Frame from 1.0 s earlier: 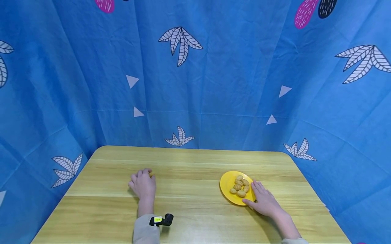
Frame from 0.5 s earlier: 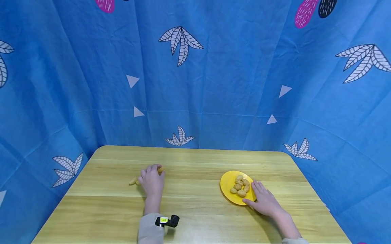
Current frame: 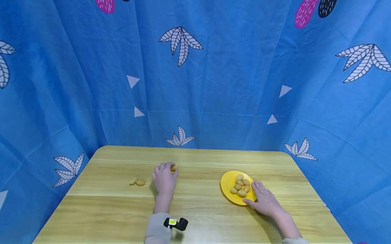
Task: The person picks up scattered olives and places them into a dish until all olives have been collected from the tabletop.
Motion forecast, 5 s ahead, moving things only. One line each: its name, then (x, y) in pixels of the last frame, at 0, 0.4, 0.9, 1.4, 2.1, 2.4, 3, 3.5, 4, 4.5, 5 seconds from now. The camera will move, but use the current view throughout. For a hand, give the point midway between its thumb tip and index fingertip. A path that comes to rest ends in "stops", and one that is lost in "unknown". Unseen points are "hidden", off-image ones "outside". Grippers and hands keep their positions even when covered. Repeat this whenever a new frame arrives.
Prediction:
yellow-brown olive: (173, 168) (186, 168) (197, 171) (205, 175) (217, 179) (221, 179) (229, 181) (232, 180) stops
left hand: (178, 166) (190, 167) (201, 170) (209, 174) (220, 177) (224, 178) (232, 180) (234, 179) (235, 177) (235, 177) (229, 177)

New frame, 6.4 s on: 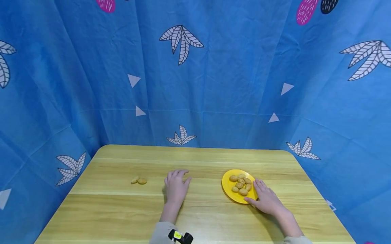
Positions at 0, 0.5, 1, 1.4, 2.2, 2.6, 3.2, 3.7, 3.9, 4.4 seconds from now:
yellow-brown olive: (142, 181) (142, 181) (142, 181) (142, 181) (143, 181) (143, 181) (150, 179) (160, 177) (163, 177) (174, 176)
left hand: (192, 173) (173, 172) (158, 173) (149, 176) (145, 179) (147, 179) (154, 178) (164, 176) (168, 175) (179, 176)

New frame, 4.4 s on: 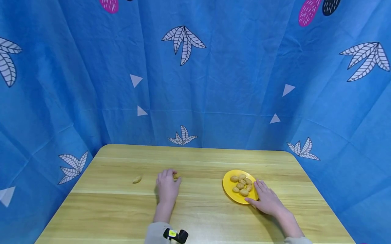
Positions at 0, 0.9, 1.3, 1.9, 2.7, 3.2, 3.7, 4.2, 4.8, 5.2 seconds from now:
yellow-brown olive: (176, 176) (198, 175) (209, 176) (223, 181) (231, 182) stops
left hand: (181, 175) (202, 174) (212, 175) (225, 180) (233, 181) (233, 181) (234, 181) (228, 179) (214, 173) (199, 168)

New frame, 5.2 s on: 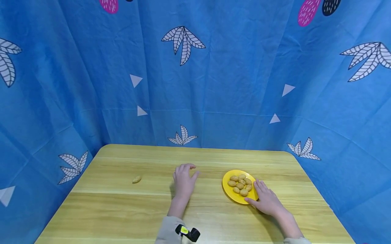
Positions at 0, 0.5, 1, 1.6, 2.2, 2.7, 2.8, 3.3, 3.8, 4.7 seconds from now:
yellow-green olive: (137, 180) (137, 180) (137, 180) (137, 180) (137, 179) (138, 178) (138, 176) (149, 171) (166, 168) (202, 175)
left hand: (199, 168) (177, 164) (156, 164) (144, 171) (141, 176) (142, 175) (143, 174) (153, 169) (170, 167) (206, 174)

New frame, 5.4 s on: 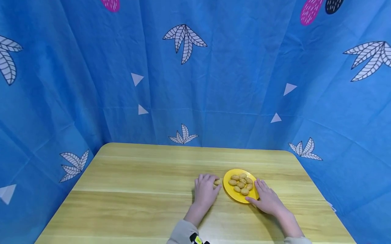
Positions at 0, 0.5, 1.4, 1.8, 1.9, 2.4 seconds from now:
yellow-green olive: (218, 182) (226, 184) (231, 186) stops
left hand: (221, 181) (230, 183) (234, 185) stops

